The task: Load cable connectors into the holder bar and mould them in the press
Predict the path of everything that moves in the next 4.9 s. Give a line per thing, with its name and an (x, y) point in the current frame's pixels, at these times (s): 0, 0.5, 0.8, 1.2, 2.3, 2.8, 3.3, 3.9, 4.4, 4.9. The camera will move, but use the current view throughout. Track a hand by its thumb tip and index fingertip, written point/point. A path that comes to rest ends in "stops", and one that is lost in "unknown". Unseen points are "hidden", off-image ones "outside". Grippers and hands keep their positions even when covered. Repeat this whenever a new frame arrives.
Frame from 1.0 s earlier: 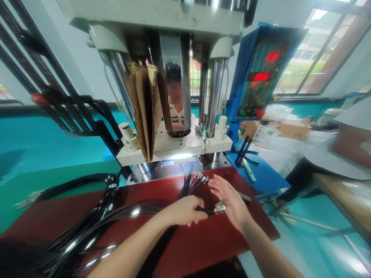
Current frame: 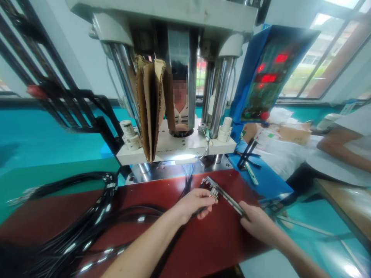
metal holder bar: (226, 197) (228, 195) (227, 192) (228, 195) (233, 192) (236, 196) (232, 194) (224, 195) stops
bunch of black cables with connectors: (157, 212) (169, 220) (170, 220) (170, 218) hidden hidden (213, 198) (168, 213) stops
left hand: (216, 199)/(214, 202) (226, 216)/(222, 218) (226, 218)/(224, 221) (225, 203)/(220, 207) unknown
right hand: (246, 218)/(240, 216) (236, 202)/(230, 217) (231, 204)/(224, 211) (233, 204)/(225, 198) (231, 208)/(219, 204) (231, 205)/(219, 202) (232, 207)/(219, 200) (230, 206)/(224, 196) (227, 206)/(223, 197) (227, 208)/(223, 197)

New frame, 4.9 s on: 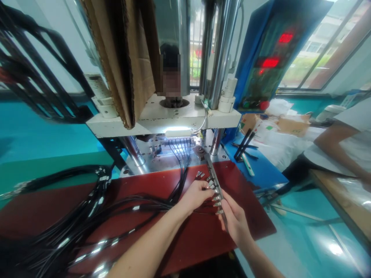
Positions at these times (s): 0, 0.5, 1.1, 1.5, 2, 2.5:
left hand: (215, 192)/(212, 196) (210, 185)/(206, 190) (204, 177)/(204, 184) (203, 181)/(201, 187) (191, 165)/(190, 169) (200, 177)/(195, 186)

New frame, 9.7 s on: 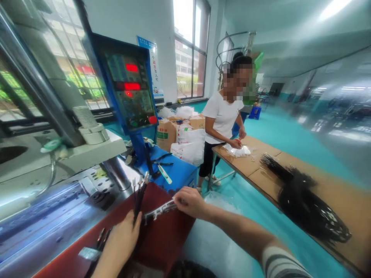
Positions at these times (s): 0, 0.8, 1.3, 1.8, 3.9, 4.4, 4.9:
metal holder bar: (161, 209) (172, 205) stops
white plastic moulding runner: (162, 212) (226, 145) (233, 147) (225, 178) hidden hidden hidden
right hand: (176, 201)/(174, 204) (231, 155)/(233, 161) (238, 157)/(238, 157) (234, 191)/(233, 188) outside outside/(140, 256) (141, 233)/(139, 232)

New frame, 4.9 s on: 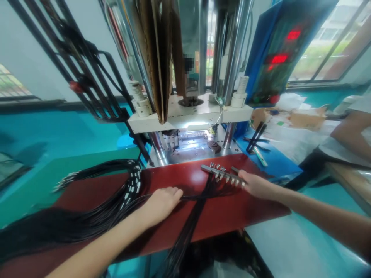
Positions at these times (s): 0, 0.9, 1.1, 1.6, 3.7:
metal holder bar: (226, 175) (215, 153) (216, 156) (216, 157) hidden
bunch of black cables with connectors: (188, 198) (199, 183) (200, 185) (201, 183) (186, 153)
right hand: (243, 185)/(241, 183) (231, 168)/(225, 162) (230, 169)/(223, 161) (231, 170)/(223, 163) (203, 138)/(201, 138)

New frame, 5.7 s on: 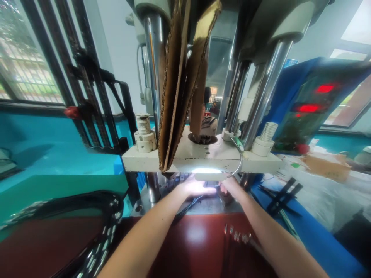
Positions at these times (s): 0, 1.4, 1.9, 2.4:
bunch of black cables with connectors: (188, 205) (176, 205) (198, 206) (193, 205)
left hand: (214, 192)/(215, 179) (207, 194)/(207, 197) (209, 188)/(208, 183) (212, 185)/(209, 179)
right hand: (216, 176)/(217, 183) (210, 175)/(208, 176) (216, 182)/(207, 179) (214, 185)/(205, 181)

